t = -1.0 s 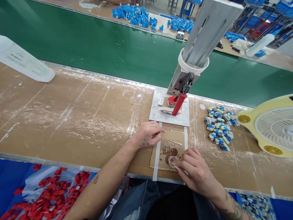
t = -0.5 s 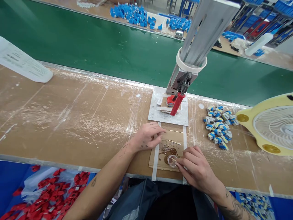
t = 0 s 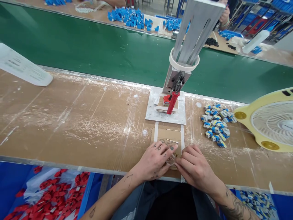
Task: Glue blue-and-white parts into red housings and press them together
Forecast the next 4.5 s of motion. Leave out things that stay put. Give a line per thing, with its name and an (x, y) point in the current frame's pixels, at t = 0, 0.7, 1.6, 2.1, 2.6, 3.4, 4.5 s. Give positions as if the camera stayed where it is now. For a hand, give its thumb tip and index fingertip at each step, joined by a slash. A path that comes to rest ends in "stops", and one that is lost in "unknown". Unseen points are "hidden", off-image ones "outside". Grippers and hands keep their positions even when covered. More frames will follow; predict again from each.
small clear glue cup: (171, 159) (172, 159) (171, 159) (170, 160) (170, 155) (170, 152) (164, 140)
wooden cotton swab: (174, 161) hidden (172, 163) (174, 160) (177, 158) (176, 153) (170, 142)
left hand: (170, 161)/(179, 147) (169, 160)/(178, 148) (169, 160)/(177, 148) (169, 160)/(177, 149) (169, 156)/(177, 144) (168, 153)/(176, 142) (161, 143)/(168, 131)
right hand: (176, 160)/(177, 167) (174, 162)/(176, 170) (175, 161)/(179, 171) (174, 161)/(178, 171) (181, 157)/(181, 163) (181, 152)/(181, 158) (173, 142)/(175, 148)

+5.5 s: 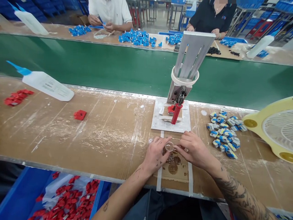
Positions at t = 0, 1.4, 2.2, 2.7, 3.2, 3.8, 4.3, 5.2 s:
small clear glue cup: (169, 147) (169, 146) (168, 146) (169, 146) (169, 146) (168, 145) (159, 144) (160, 143)
wooden cotton swab: (175, 145) hidden hidden (174, 146) (174, 147) (182, 142) (175, 146) (176, 147)
left hand: (168, 148)/(173, 137) (167, 148)/(172, 141) (169, 149)/(172, 139) (169, 148)/(173, 139) (168, 148)/(172, 139) (167, 148)/(171, 138) (158, 146)/(161, 136) (159, 146)/(162, 137)
right hand: (173, 145)/(177, 150) (171, 144)/(173, 148) (172, 145)/(173, 149) (176, 145)/(179, 152) (174, 146)/(177, 152) (189, 142)/(188, 147) (182, 143)/(181, 150) (182, 146)/(183, 153)

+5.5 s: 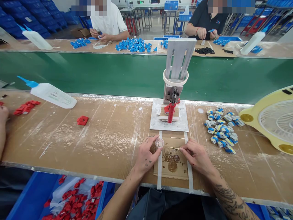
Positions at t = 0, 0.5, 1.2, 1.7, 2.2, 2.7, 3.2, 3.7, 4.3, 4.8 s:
wooden cotton swab: (175, 148) (173, 145) (172, 146) (171, 144) (173, 148) (174, 144) (169, 147) (169, 145) (174, 146) (172, 148)
right hand: (180, 146)/(183, 155) (179, 144)/(180, 152) (177, 144)/(180, 154) (175, 143)/(177, 151) (178, 145)/(185, 155) (179, 141)/(184, 150) (175, 144)/(178, 153) (173, 144)/(178, 153) (178, 144)/(184, 154) (176, 146)/(182, 156)

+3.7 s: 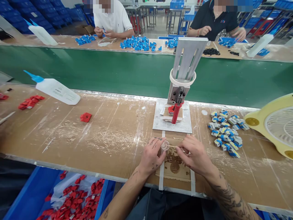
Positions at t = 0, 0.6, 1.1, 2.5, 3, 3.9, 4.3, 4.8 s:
small clear glue cup: (165, 145) (162, 143) (163, 143) (171, 146) (173, 146) (170, 146) stops
red plastic housing: (86, 117) (86, 117) (86, 117) (86, 117) (86, 117) (83, 119) (132, 131) (164, 143)
left hand: (163, 147)/(167, 138) (161, 145)/(164, 136) (162, 146)/(164, 136) (168, 147)/(173, 137) (172, 151)/(175, 139) (93, 118)/(90, 117) (136, 132)/(137, 125) (168, 151)/(166, 138)
right hand: (177, 145)/(181, 154) (182, 145)/(187, 155) (180, 147)/(185, 157) (174, 143)/(177, 150) (170, 145)/(175, 152) (178, 146)/(181, 153) (182, 145)/(184, 153) (183, 143)/(183, 153)

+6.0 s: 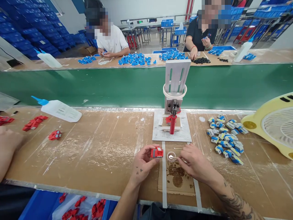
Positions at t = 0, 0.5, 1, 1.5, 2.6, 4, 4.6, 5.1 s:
red plastic housing: (157, 153) (160, 156) (165, 158) (159, 154) (182, 161) (170, 159) (154, 121) (169, 121)
red housing with blue-and-white insert: (168, 120) (168, 120) (168, 120) (168, 120) (168, 120) (168, 120) (168, 120) (178, 123)
red press lever: (173, 125) (173, 125) (173, 125) (173, 125) (173, 125) (173, 125) (185, 123) (182, 117)
left hand: (160, 158)/(156, 150) (164, 162)/(158, 153) (169, 165)/(162, 156) (161, 158)/(156, 152) (184, 167)/(180, 151) (164, 163)/(171, 156) (155, 125)/(153, 120) (169, 125)/(170, 119)
right hand: (177, 155)/(182, 165) (181, 155)/(183, 165) (180, 153)/(183, 164) (176, 155)/(180, 163) (201, 166)/(195, 151) (172, 146)/(172, 152) (179, 117)/(176, 129) (180, 108)/(174, 126)

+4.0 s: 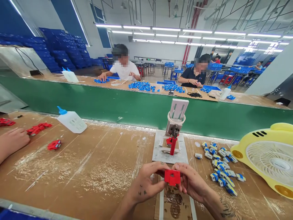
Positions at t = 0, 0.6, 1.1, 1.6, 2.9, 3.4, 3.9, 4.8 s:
wooden cotton swab: hidden (178, 186) (178, 186) (178, 186) (178, 186) (178, 186) (175, 181) (175, 177)
red plastic housing: (172, 177) (158, 141) (170, 143) stops
red plastic housing: (54, 145) (54, 145) (54, 145) (54, 145) hidden (144, 167) (154, 173) (164, 179)
red housing with blue-and-white insert: (169, 141) (169, 141) (177, 145) (209, 127) stops
red press lever: (173, 146) (186, 143) (185, 138) (178, 151) (173, 146) stops
left hand: (166, 181)/(173, 174) (158, 145)/(156, 139) (170, 146)/(171, 141) (169, 146)/(171, 141) unknown
right hand: (174, 164)/(173, 173) (182, 138)/(179, 148) (183, 132)/(177, 145) (168, 151)/(175, 164) (205, 161)/(196, 162) (184, 181)/(182, 179) (177, 178)/(175, 183) (180, 172)/(181, 182)

